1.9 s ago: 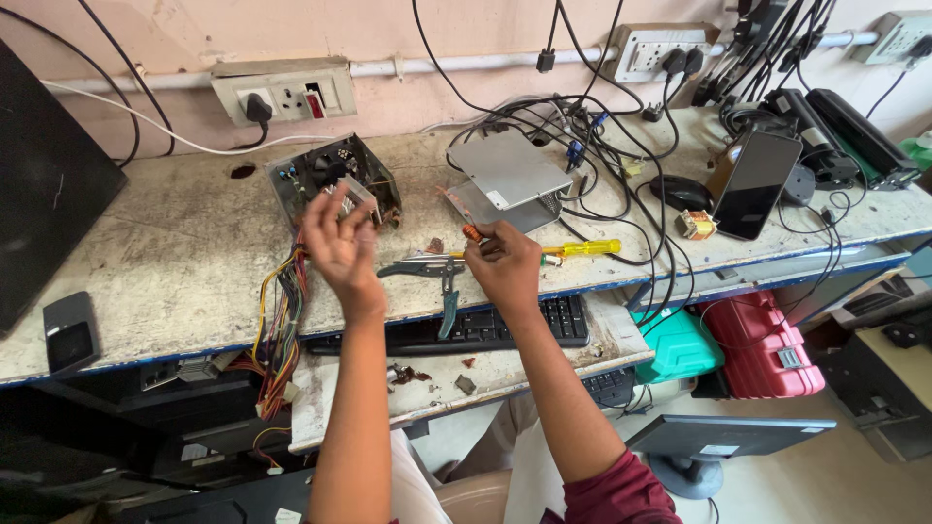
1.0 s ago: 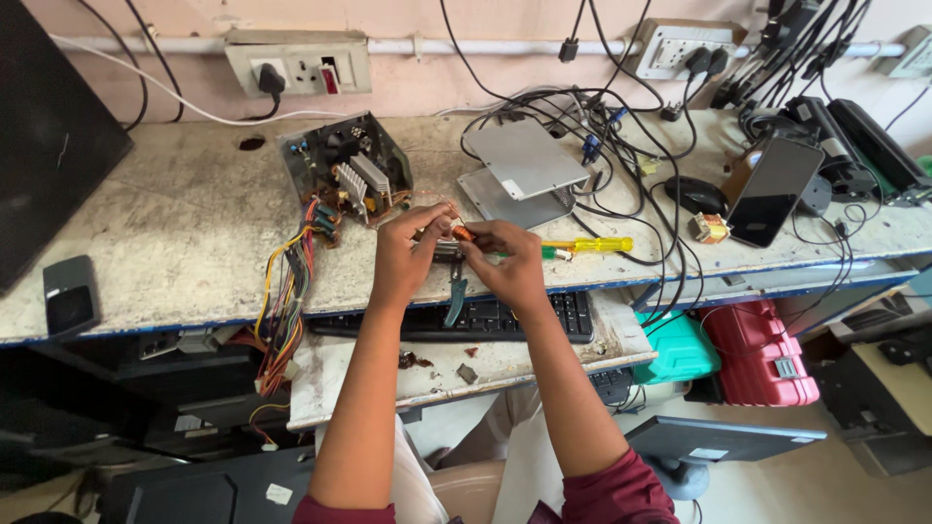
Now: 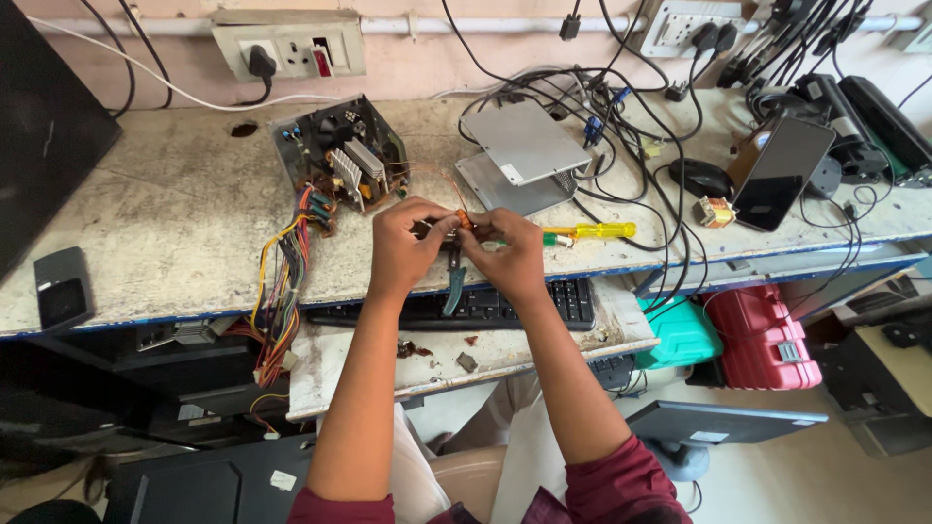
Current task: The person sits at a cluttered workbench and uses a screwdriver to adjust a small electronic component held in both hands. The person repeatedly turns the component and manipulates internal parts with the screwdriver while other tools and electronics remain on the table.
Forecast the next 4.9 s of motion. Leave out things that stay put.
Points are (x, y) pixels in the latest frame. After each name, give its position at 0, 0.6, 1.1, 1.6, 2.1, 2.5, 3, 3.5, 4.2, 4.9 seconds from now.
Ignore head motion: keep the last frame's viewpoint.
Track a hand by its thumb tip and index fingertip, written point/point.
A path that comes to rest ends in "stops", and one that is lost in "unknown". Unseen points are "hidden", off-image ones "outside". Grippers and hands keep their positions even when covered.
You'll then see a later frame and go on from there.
small copper-wound toroidal coil: (463, 220) (455, 223) (460, 229) (460, 225) (461, 222) (488, 206) (511, 196) (477, 209) (469, 220) (471, 220)
left hand: (457, 220)/(452, 213) (437, 219)/(436, 234) (462, 240)/(432, 239) (467, 241)/(426, 242) (443, 213)/(447, 222) (440, 211)/(443, 215) (348, 193)/(360, 197) (341, 194)/(307, 182) (465, 225)/(456, 221) (460, 221)/(457, 218)
right hand: (463, 231)/(471, 217) (455, 237)/(469, 209) (459, 244)/(461, 211) (467, 243)/(461, 209) (455, 235)/(463, 208) (483, 216)/(484, 197) (500, 208)/(510, 182) (472, 225)/(478, 194) (467, 236)/(465, 199) (471, 235)/(467, 207)

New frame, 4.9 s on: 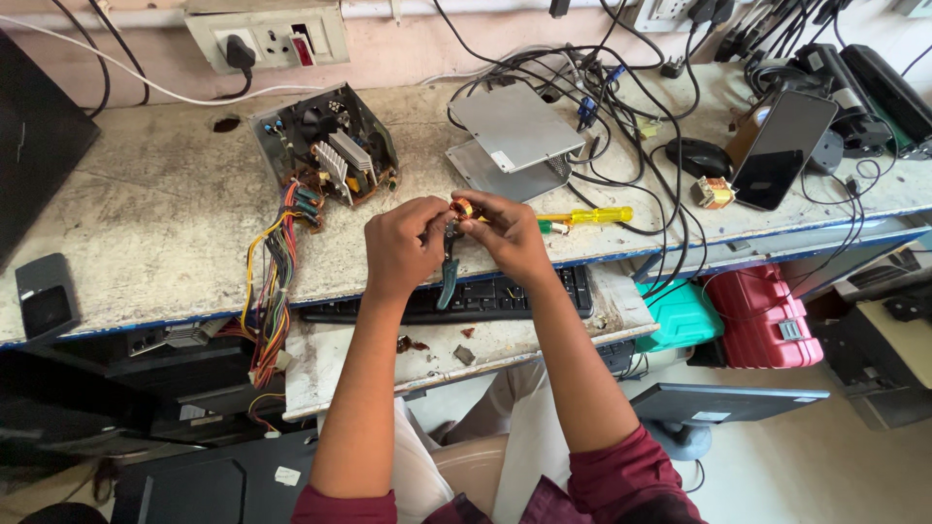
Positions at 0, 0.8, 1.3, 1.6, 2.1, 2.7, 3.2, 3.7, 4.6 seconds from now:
left hand: (450, 211)/(446, 209) (460, 216)/(458, 184) (454, 208)/(452, 190) (472, 224)/(451, 184) (449, 210)/(460, 198) (469, 224)/(451, 194) (467, 225)/(454, 197) (452, 213)/(459, 194) (453, 214)/(453, 186)
right hand: (463, 225)/(457, 197) (469, 212)/(466, 186) (476, 208)/(474, 184) (477, 205)/(471, 196) (475, 218)/(466, 207) (473, 208)/(467, 204) (473, 211)/(466, 207) (474, 207)/(469, 199) (466, 224)/(464, 191)

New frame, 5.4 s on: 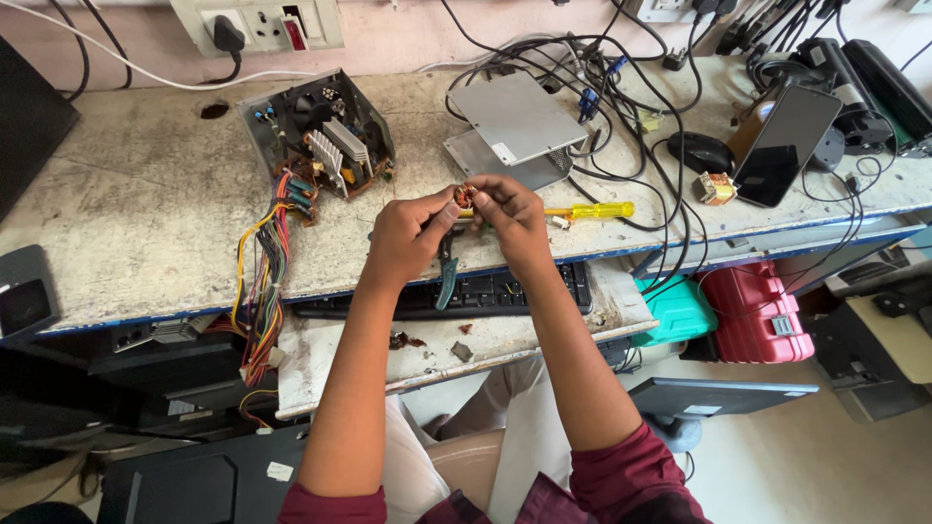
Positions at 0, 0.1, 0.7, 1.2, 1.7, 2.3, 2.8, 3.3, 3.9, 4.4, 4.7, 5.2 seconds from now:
left hand: (459, 205)/(454, 184) (459, 206)/(449, 187) (450, 198)/(445, 200) (456, 219)/(451, 219) (451, 206)/(457, 175) (450, 211)/(444, 205) (448, 204)/(443, 209) (452, 214)/(448, 218) (452, 212)/(453, 189) stops
right hand: (475, 197)/(468, 184) (474, 197)/(470, 179) (457, 215)/(453, 182) (466, 212)/(467, 175) (460, 215)/(459, 178) (457, 216)/(467, 184) (453, 223)/(455, 192) (462, 217)/(468, 184) (466, 213)/(464, 178) (461, 220)/(455, 190) stops

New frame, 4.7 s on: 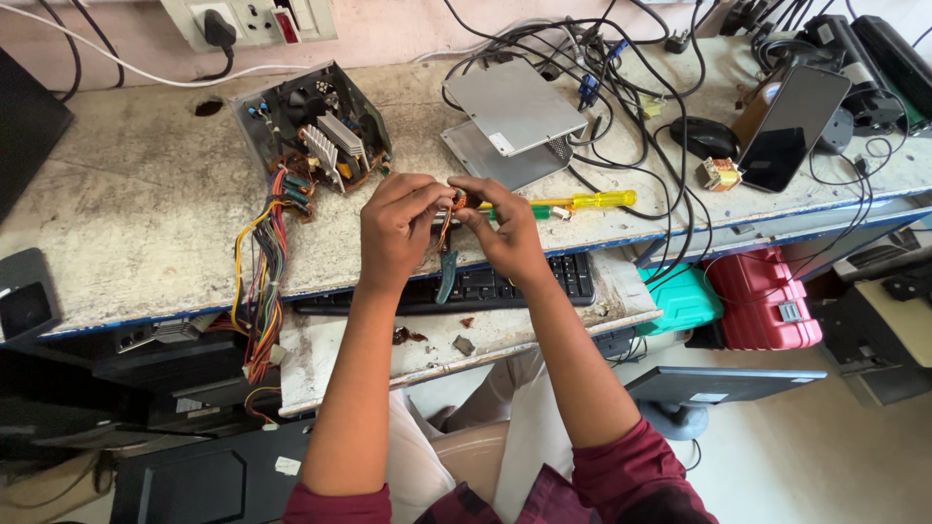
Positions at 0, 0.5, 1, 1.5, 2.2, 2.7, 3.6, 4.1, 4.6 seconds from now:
left hand: (445, 200)/(447, 190) (451, 198)/(449, 187) (458, 213)/(455, 195) (451, 201)/(447, 193) (444, 222)/(450, 189) (438, 215)/(439, 194) (452, 226)/(442, 213) (466, 200)/(459, 178) (463, 194)/(454, 172)
right hand: (457, 213)/(454, 181) (457, 212)/(457, 181) (461, 216)/(451, 189) (453, 219)/(453, 189) (451, 226)/(450, 186) (453, 231)/(452, 192) (459, 223)/(452, 187) (470, 209)/(463, 177) (468, 204)/(468, 164)

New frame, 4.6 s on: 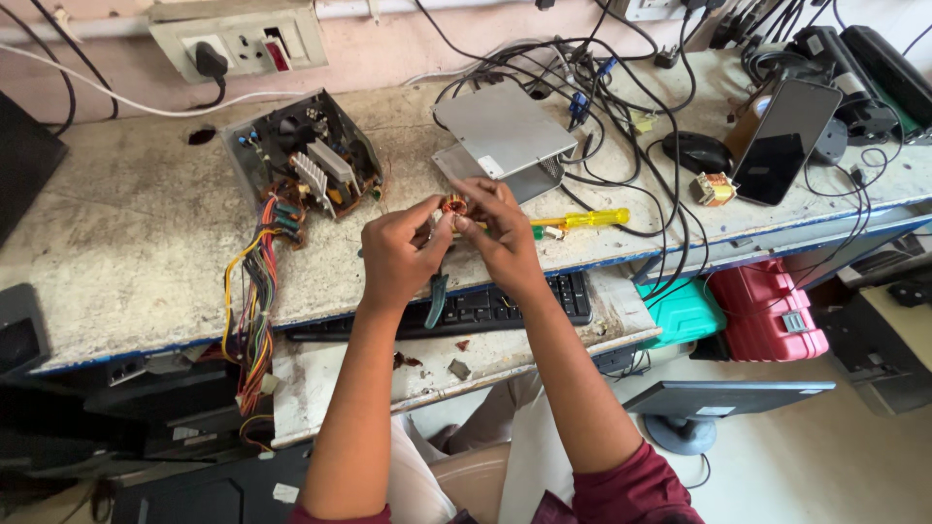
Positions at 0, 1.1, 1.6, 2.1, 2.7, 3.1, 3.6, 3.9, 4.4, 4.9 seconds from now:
left hand: (450, 214)/(440, 193) (449, 211)/(442, 193) (453, 207)/(443, 189) (452, 209)/(445, 192) (441, 211)/(449, 195) (445, 213)/(448, 192) (443, 208)/(441, 200) (444, 208)/(441, 204) (445, 212)/(444, 210) (448, 218)/(439, 213)
right hand: (456, 223)/(455, 185) (472, 203)/(469, 199) (466, 209)/(467, 208) (466, 210)/(469, 204) (461, 214)/(462, 207) (460, 212)/(460, 204) (454, 217)/(455, 208) (461, 212)/(460, 206) (459, 221)/(464, 224) (466, 220)/(470, 226)

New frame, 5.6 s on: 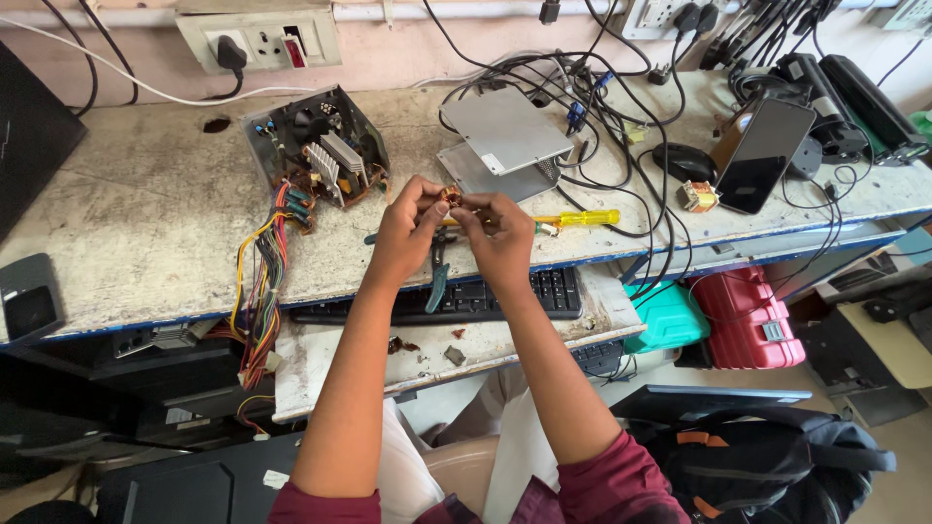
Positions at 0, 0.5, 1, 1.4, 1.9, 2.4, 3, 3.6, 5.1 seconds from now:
left hand: (447, 202)/(443, 198) (452, 215)/(444, 210) (444, 199)/(441, 199) (449, 204)/(444, 204) (446, 202)/(441, 201) (451, 207)/(443, 205) (448, 215)/(442, 209) (440, 207)/(432, 198) (448, 213)/(440, 179)
right hand: (458, 210)/(465, 201) (460, 211)/(468, 213) (462, 209)/(461, 202) (462, 210)/(463, 205) (457, 209)/(460, 204) (465, 206)/(467, 207) (459, 216)/(465, 218) (468, 207)/(467, 192) (457, 185)/(450, 189)

